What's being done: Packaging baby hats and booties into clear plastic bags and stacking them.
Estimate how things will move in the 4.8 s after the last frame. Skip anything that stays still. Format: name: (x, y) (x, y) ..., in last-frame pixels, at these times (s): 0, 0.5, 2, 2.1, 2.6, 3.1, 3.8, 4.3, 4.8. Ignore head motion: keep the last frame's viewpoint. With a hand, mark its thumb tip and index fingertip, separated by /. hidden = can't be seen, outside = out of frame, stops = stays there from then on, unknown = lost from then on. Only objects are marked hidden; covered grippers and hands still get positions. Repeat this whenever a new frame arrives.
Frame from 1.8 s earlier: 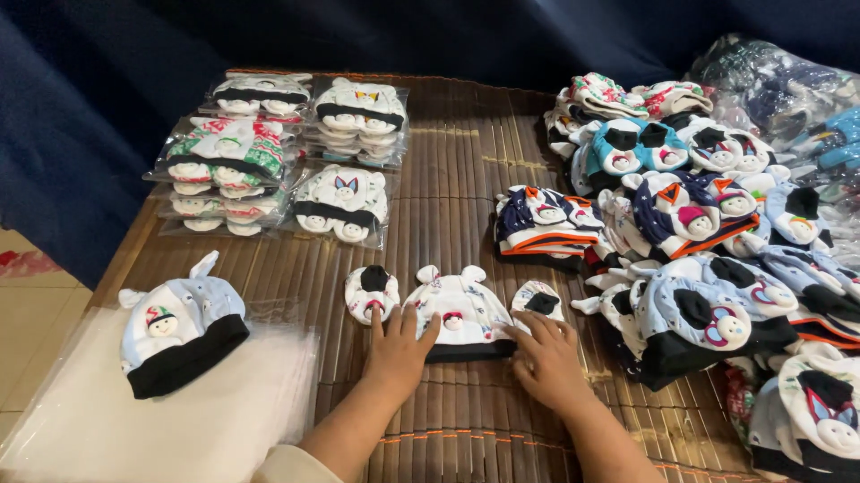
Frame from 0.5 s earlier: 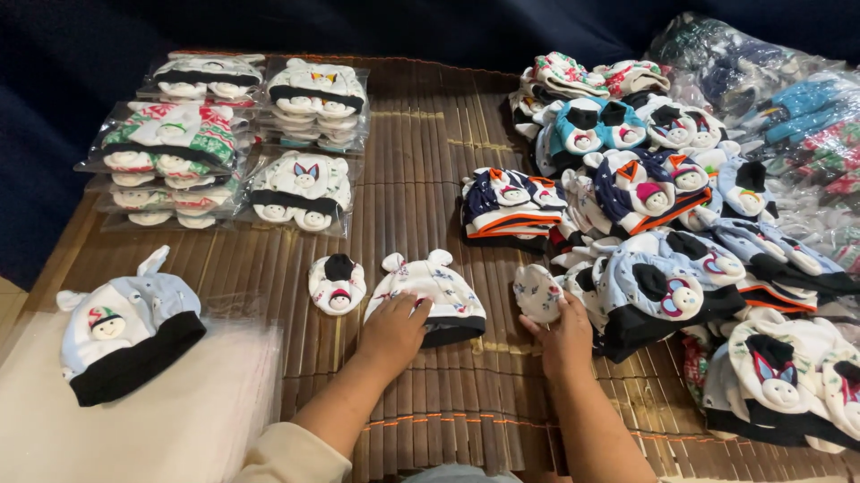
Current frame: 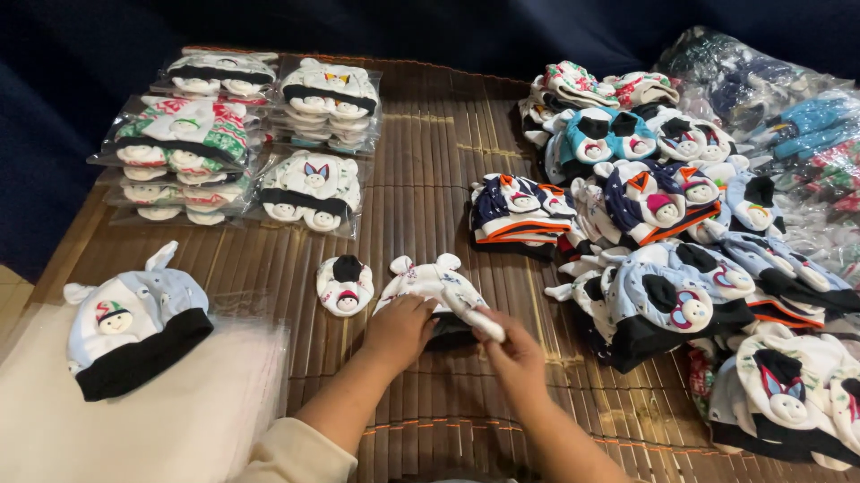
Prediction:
white patterned baby hat with ears and black brim: (430, 299) (439, 293) (437, 301) (435, 300) (448, 296) (448, 296) (435, 300) (440, 298) (439, 293)
white baby bootie with black cuff: (473, 317) (439, 336) (445, 344) hidden hidden hidden (461, 340) stops
white baby bootie with black cuff: (345, 284) (345, 284) (345, 284) (345, 284) (348, 277) (353, 260) (498, 288) (451, 313) (424, 321)
left hand: (433, 321)/(434, 304) (426, 309)/(434, 287) (424, 345)/(439, 306) (423, 349)/(441, 307) (413, 340)/(420, 302) (420, 340)/(416, 316) (407, 335)/(410, 317) (410, 316)/(409, 303) (406, 301)/(407, 289)
right hand: (486, 342)/(484, 311) (443, 365)/(432, 342) (450, 369)/(446, 337) (439, 368)/(435, 336) (357, 327)/(339, 279) (362, 281)/(354, 260) (515, 299)/(513, 281) (458, 347)/(458, 307) (417, 356)/(408, 323)

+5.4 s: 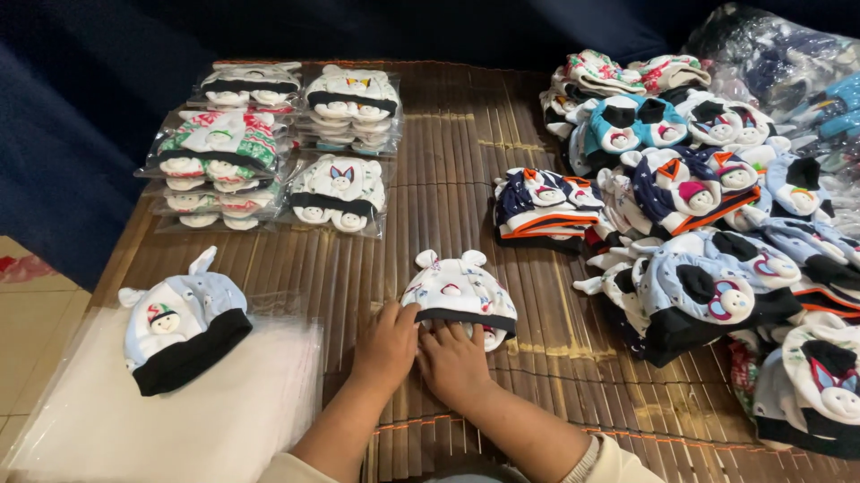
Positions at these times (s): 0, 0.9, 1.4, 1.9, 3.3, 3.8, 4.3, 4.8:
white baby bootie with black cuff: (492, 338) hidden hidden (468, 339) (477, 345) stops
white baby bootie with black cuff: (442, 329) (430, 342) stops
left hand: (412, 326)/(415, 309) (408, 335)/(417, 317) (412, 338)/(415, 318) (410, 336)/(418, 321) (438, 304)/(438, 288) (447, 308)/(440, 270) (448, 311)/(427, 272) (380, 355)/(365, 307)
right hand: (419, 349)/(425, 329) (446, 358)/(436, 331) (444, 361)/(434, 337) (478, 355)/(475, 330) (475, 302)/(466, 290) (455, 307)/(452, 276) (471, 313)/(477, 280) (491, 311)/(498, 279)

